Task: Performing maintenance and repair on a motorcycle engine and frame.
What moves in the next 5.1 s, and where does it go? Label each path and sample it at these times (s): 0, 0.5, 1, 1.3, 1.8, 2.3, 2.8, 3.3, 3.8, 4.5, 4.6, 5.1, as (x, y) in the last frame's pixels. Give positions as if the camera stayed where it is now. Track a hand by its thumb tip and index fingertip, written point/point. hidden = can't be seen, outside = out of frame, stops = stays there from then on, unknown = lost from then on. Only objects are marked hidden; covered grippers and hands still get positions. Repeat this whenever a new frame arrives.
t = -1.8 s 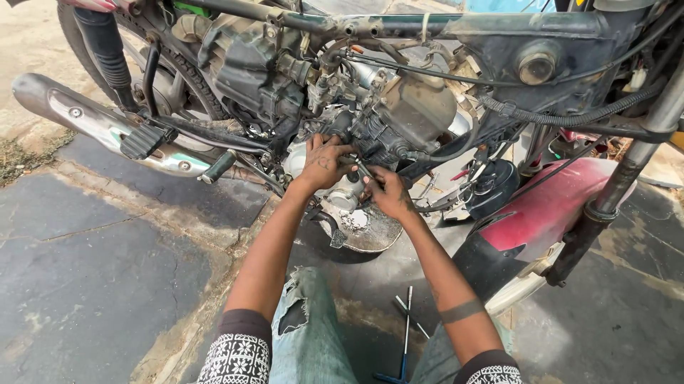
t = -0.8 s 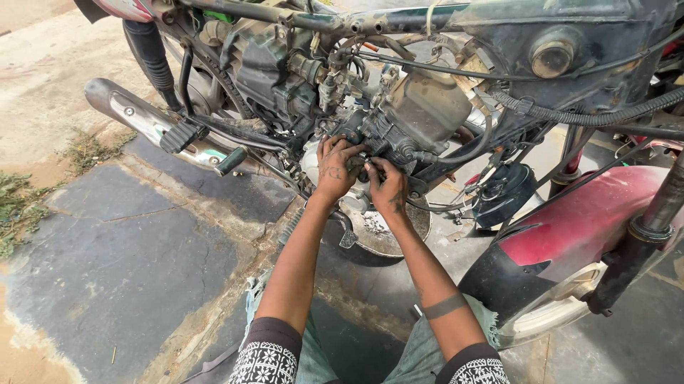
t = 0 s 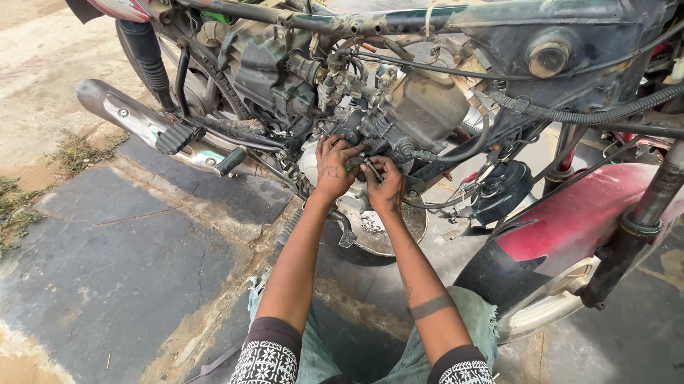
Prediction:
left hand: (362, 168)/(363, 147) (361, 168)/(364, 147) (363, 178)/(360, 150) (364, 183)/(367, 178) (381, 207)/(382, 188) (376, 202)/(379, 192) (370, 206)/(369, 201) (383, 219)/(384, 214) (369, 184)/(373, 179) (366, 164)/(378, 173) (361, 163)/(377, 170) (363, 169)/(375, 168)
right hand: (363, 165)/(369, 159) (362, 165)/(374, 158) (365, 162)/(373, 157) (365, 168)/(370, 159) (361, 176)/(373, 155) (372, 171)/(375, 154) (375, 170)/(378, 155) (373, 168)/(375, 151) (373, 169)/(376, 151) (374, 174)/(371, 156) stops

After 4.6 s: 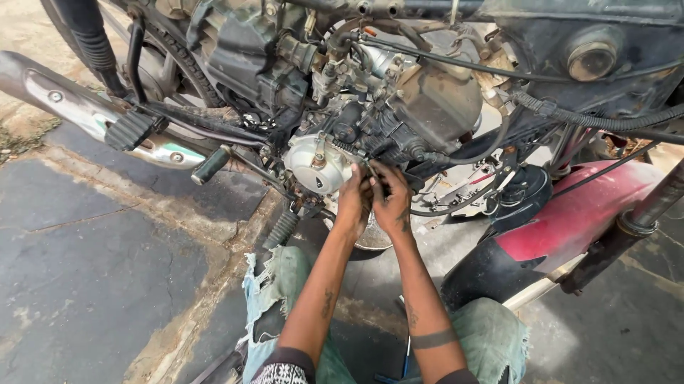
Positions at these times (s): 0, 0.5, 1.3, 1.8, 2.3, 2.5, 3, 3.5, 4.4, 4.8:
left hand: (358, 164)/(375, 171) (361, 172)/(373, 169) (362, 173)/(370, 164) (356, 175)/(362, 165) (357, 173)/(361, 159) (361, 173)/(361, 160) (365, 175)/(367, 161) (360, 171)/(371, 163) (347, 172)/(364, 159) (342, 172)/(361, 161)

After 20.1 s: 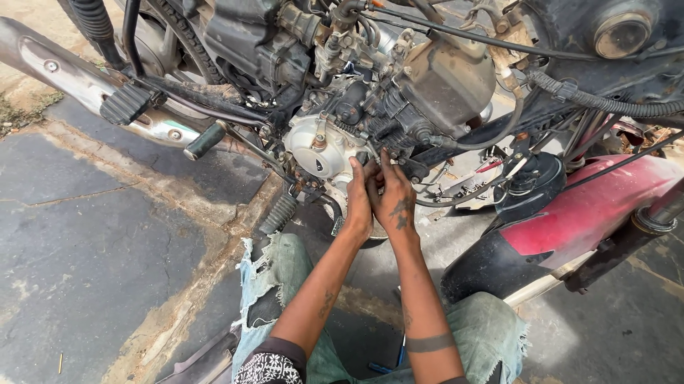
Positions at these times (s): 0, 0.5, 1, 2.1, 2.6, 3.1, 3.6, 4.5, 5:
black clutch cable with metal adjuster: (436, 204) (435, 206) (436, 206) (454, 195) (437, 190) (452, 191) (452, 198) (447, 202) (446, 203)
left hand: (345, 163)/(377, 161) (350, 158)/(379, 159) (354, 160)/(379, 165) (333, 136)/(327, 108) (320, 131)/(309, 112) (326, 137)/(338, 116) (341, 139)/(342, 128) (338, 140)/(347, 131) (344, 143)/(353, 135)
right hand: (370, 180)/(387, 148) (374, 180)/(383, 151) (375, 179)/(386, 150) (383, 160)/(386, 151) (334, 128)/(334, 110) (382, 158)/(382, 141) (373, 156)/(379, 140) (378, 158)/(381, 147) (370, 151)/(376, 143)

